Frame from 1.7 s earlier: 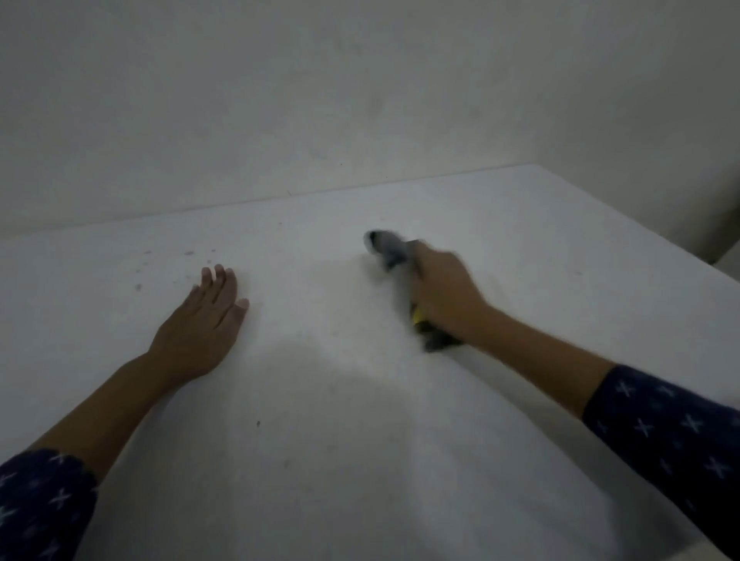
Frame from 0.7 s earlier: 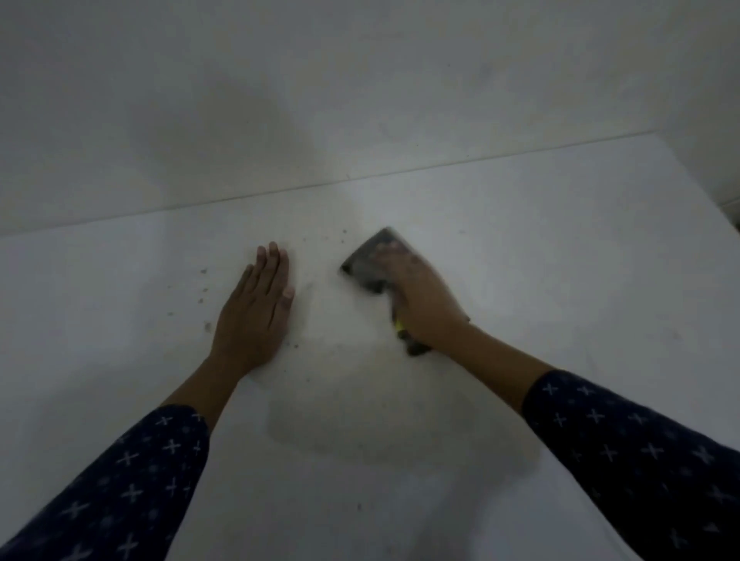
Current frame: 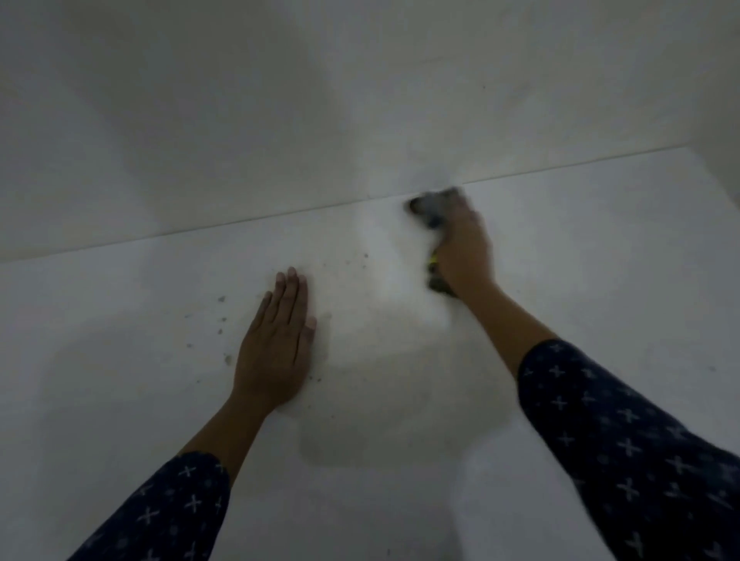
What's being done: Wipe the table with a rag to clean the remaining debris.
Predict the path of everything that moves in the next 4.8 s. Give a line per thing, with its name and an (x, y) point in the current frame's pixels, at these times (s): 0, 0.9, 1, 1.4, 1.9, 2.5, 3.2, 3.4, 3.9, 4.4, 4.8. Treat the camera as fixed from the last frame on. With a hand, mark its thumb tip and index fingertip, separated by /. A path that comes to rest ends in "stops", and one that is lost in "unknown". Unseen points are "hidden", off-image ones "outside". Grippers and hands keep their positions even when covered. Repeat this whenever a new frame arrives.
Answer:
gray and yellow rag: (444, 237) (495, 277) (447, 332) (644, 279) (530, 267) (588, 338) (612, 405) (600, 383) (595, 476) outside (728, 452)
left hand: (312, 319)/(298, 278) (335, 330)/(312, 286) (367, 339)/(346, 292) (509, 360)/(479, 305) (499, 337)/(468, 293) (506, 338)/(470, 293) (504, 344)/(472, 296) (507, 347)/(478, 299) (525, 361)/(506, 312) (581, 405)/(566, 351) (600, 404)/(581, 348)
right hand: (460, 232)/(445, 208) (504, 277)/(495, 249) (452, 328)/(439, 285) (655, 273)/(648, 251) (542, 266)/(528, 230) (592, 323)/(576, 290) (598, 407)/(579, 361) (627, 387)/(611, 348) (596, 491)/(568, 442) outside outside/(736, 424)

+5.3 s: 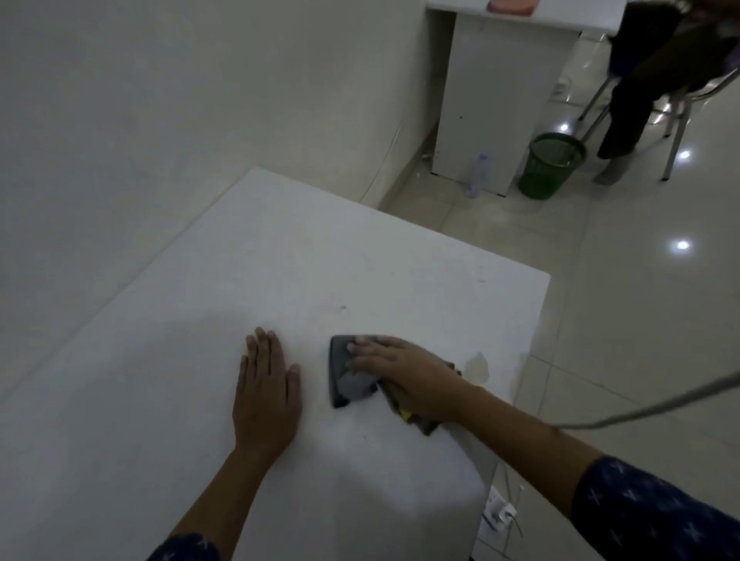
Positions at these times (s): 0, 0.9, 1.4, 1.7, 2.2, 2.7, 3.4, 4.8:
gray and yellow rag: (379, 377) (394, 242) (354, 254) (345, 198) (332, 193) (295, 223) (240, 222) (238, 240)
left hand: (294, 368)/(267, 337) (278, 314)/(256, 287) (278, 313)/(257, 284) (264, 303)/(238, 281) (226, 298)/(202, 276) (226, 294)/(203, 275) (218, 298)/(191, 278) (221, 299)/(194, 278)
right hand: (378, 375)/(353, 367) (398, 229)/(384, 221) (356, 248)/(337, 237) (329, 208)/(324, 210) (332, 179)/(322, 177) (303, 213)/(284, 206) (248, 222)/(225, 217) (231, 238)/(207, 216)

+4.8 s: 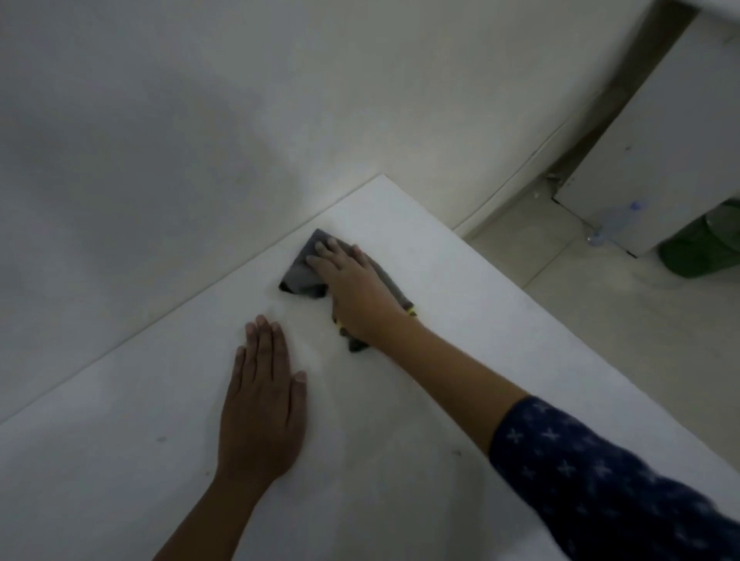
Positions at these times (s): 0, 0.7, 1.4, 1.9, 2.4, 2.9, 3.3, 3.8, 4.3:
gray and yellow rag: (339, 285) (549, 346) (665, 456) (739, 464) outside hidden hidden hidden outside
left hand: (298, 373)/(272, 327) (302, 390)/(271, 342) (477, 491)/(443, 425) (479, 476)/(447, 421) outside unknown
right hand: (332, 281)/(311, 242) (562, 350)/(567, 309) (657, 457)/(657, 406) (731, 462)/(715, 413) outside unknown

